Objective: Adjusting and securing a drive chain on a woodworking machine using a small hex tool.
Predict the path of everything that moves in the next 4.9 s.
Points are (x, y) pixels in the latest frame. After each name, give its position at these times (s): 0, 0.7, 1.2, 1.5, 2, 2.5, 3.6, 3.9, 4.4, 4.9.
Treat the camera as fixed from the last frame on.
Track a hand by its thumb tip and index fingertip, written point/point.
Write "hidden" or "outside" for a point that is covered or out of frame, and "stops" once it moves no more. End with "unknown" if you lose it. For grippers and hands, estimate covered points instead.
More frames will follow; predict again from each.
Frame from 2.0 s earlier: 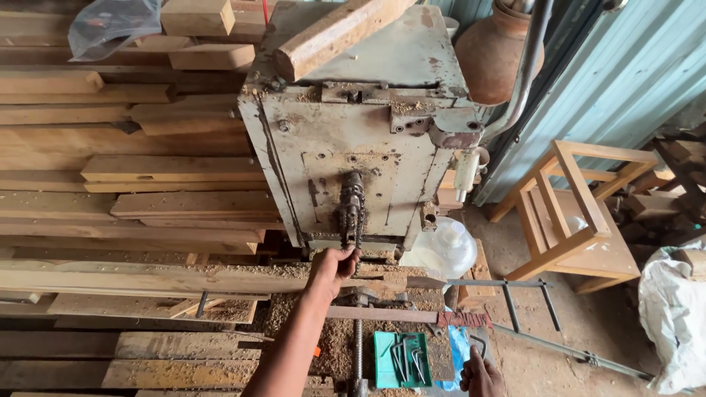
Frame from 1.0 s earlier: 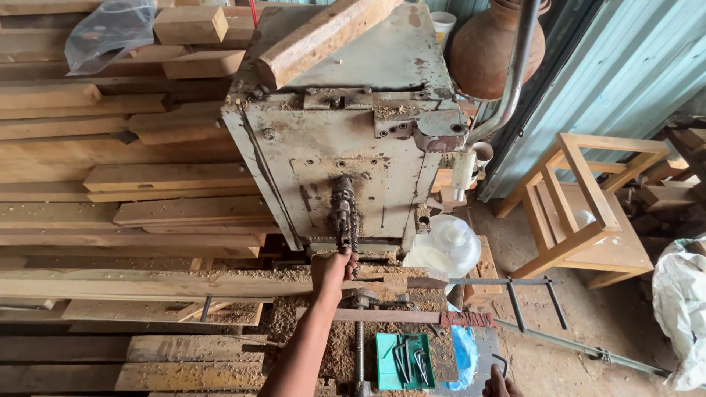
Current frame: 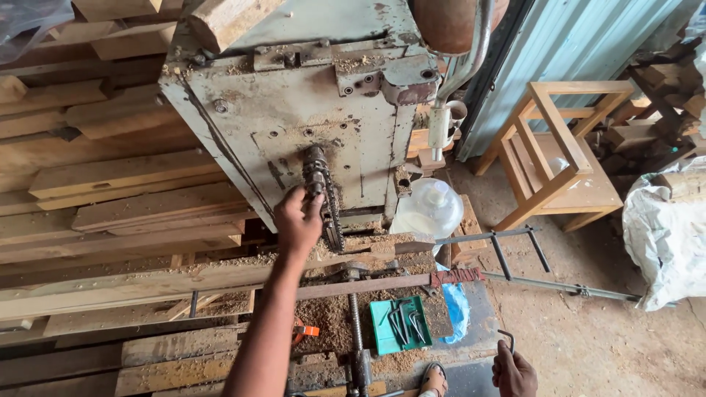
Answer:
small L-shaped hex key: (511, 340) (511, 344) (505, 343) (503, 344) (501, 342) (456, 306) (404, 219) (421, 274) (437, 315) (430, 315)
left hand: (317, 196)/(315, 191) (323, 194)/(322, 190) (325, 197)/(320, 193) (328, 199)/(326, 193) (333, 198)/(327, 192) (341, 195)/(333, 190) (337, 197)/(329, 189) (326, 192)/(324, 189) (315, 193)/(311, 188) (319, 195)/(316, 188)
right hand: (502, 343)/(497, 361) (502, 347)/(497, 364) (496, 347)/(490, 363) (495, 348)/(490, 365) (492, 346)/(487, 361) (458, 311)/(463, 323) (415, 230)/(412, 223) (431, 286)/(428, 279) (446, 322)/(442, 319) (434, 317)/(432, 319)

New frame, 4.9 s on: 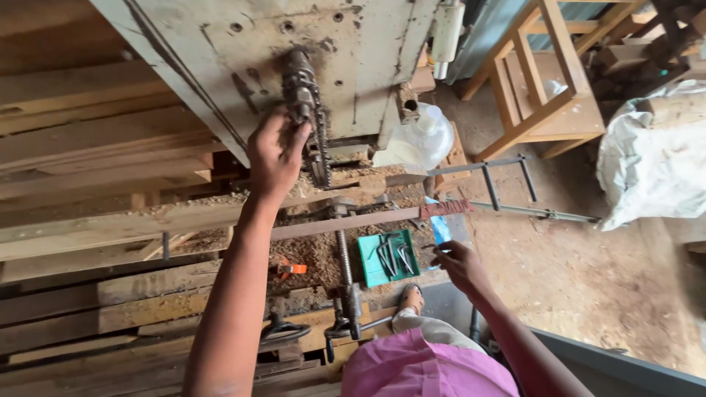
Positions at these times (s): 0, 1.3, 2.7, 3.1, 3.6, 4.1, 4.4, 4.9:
small L-shaped hex key: (435, 247) (438, 260) (409, 166) (349, 112) (350, 112) (349, 118) (347, 122) (353, 122)
metal chain with guide bar: (318, 141) (323, 145) (342, 154) (340, 130) (342, 136) (336, 151) stops
left hand: (309, 127)/(305, 116) (312, 124)/(304, 117) (339, 130)/(330, 121) (334, 122)/(329, 111) (337, 120)/(331, 110) (336, 114)/(333, 101) stops
right hand: (439, 250)/(436, 251) (441, 261)/(440, 262) (414, 174)/(408, 164) (354, 118)/(349, 108) (350, 112)/(351, 110) (347, 117)/(355, 131) (350, 122)/(360, 134) (360, 126)/(365, 143)

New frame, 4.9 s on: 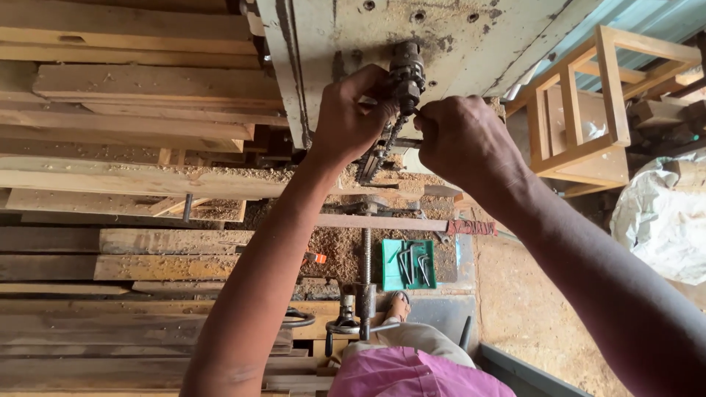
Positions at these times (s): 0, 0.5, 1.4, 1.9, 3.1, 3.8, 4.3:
small L-shaped hex key: (417, 112) (405, 134) (417, 102) (411, 111) (410, 131) (404, 105) (400, 114)
left hand: (396, 101)/(399, 90) (399, 113)/(395, 97) (391, 93)/(393, 81) (391, 97)/(399, 87) (401, 113)/(403, 97) (388, 97)/(387, 97) (367, 104)/(374, 109)
right hand: (424, 118)/(423, 137) (398, 142)/(384, 145) (445, 108)/(424, 102) (442, 134)/(440, 125) (421, 159)/(413, 163) (433, 105)/(428, 113) (422, 130)/(418, 126)

